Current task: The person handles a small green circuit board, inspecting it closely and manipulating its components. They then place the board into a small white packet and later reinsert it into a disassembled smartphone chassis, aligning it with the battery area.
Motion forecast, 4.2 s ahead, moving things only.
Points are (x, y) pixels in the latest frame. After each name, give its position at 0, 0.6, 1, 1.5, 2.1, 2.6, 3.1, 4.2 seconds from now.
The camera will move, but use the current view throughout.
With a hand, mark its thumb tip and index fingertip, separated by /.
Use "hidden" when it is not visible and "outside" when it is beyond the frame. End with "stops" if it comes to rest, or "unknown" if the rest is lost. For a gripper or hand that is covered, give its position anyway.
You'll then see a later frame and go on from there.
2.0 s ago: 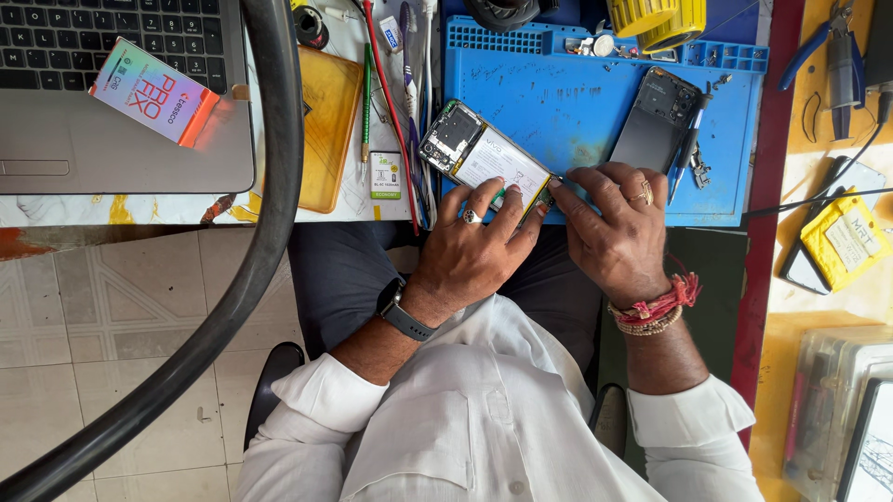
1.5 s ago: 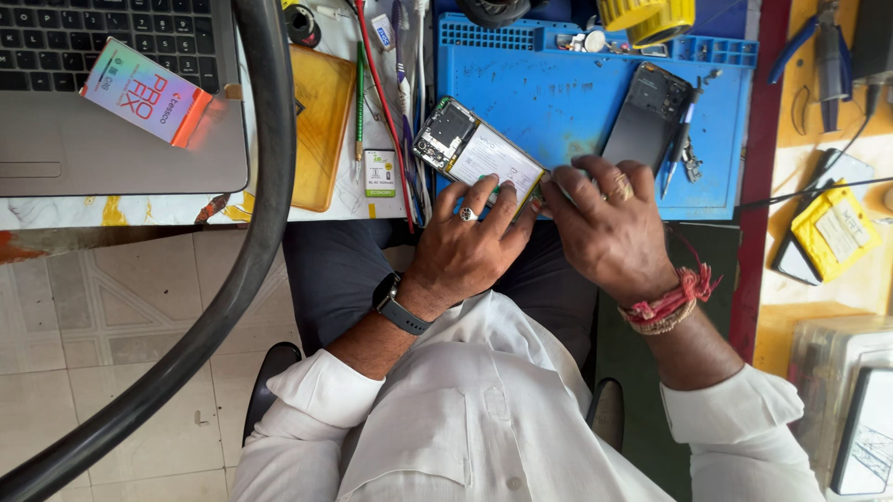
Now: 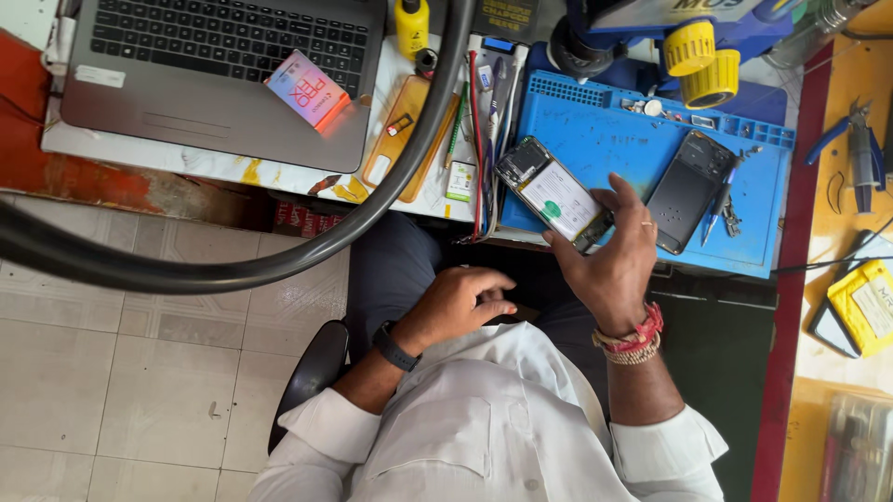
disassembled smartphone chassis with white battery: (554, 194) (477, 251) (473, 248) (469, 252) (468, 254) (457, 250) (453, 249) (478, 242)
left hand: (509, 311)/(508, 288) (450, 277)/(513, 228) (432, 255)/(502, 234) (431, 257)/(500, 238) (431, 257)/(498, 245) (416, 248)/(486, 246) (416, 248)/(484, 244) (448, 265)/(517, 222)
right hand: (552, 235)/(615, 176) (516, 340)/(585, 273) (523, 318)/(551, 301) (515, 313)/(537, 300) (504, 308)/(528, 290) (496, 311)/(496, 299) (495, 311)/(497, 296) (516, 313)/(533, 327)

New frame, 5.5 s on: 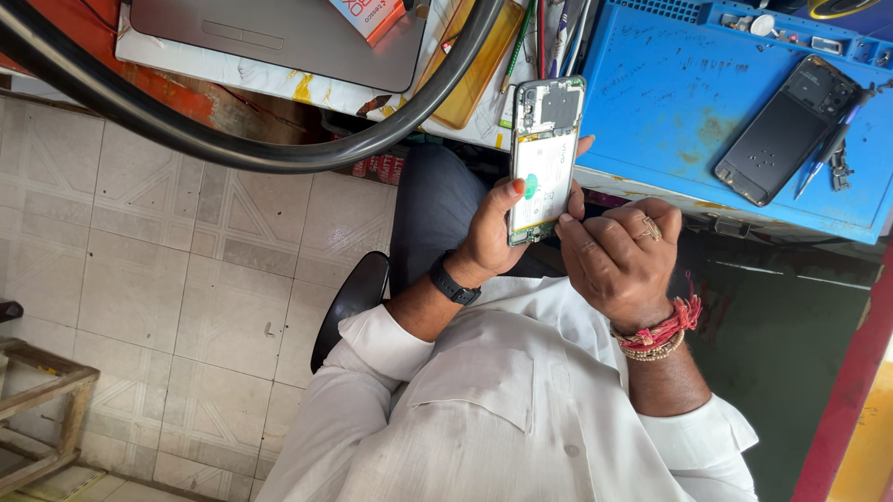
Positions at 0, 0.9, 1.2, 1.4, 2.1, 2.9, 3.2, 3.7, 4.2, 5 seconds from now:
disassembled smartphone chassis with white battery: (544, 162) (529, 162) (534, 159) (533, 159) (533, 155) (471, 192) (460, 204) (372, 169) (336, 172) (282, 196)
left hand: (516, 180)/(585, 141) (487, 145)/(583, 142) (488, 140)/(588, 136) (488, 142)/(586, 137) (484, 152)/(584, 137) (448, 246)/(517, 188) (442, 238)/(501, 196) (372, 207)/(419, 162) (365, 208)/(370, 156) (331, 221)/(316, 180)
right hand: (568, 219)/(565, 219) (570, 221)/(572, 210) (553, 236)/(581, 232) (560, 228)/(582, 233) (553, 232)/(573, 237) (549, 245)/(547, 249) (522, 268)/(523, 263) (648, 221)/(656, 234) (696, 205)/(703, 219) (554, 125)/(553, 131)

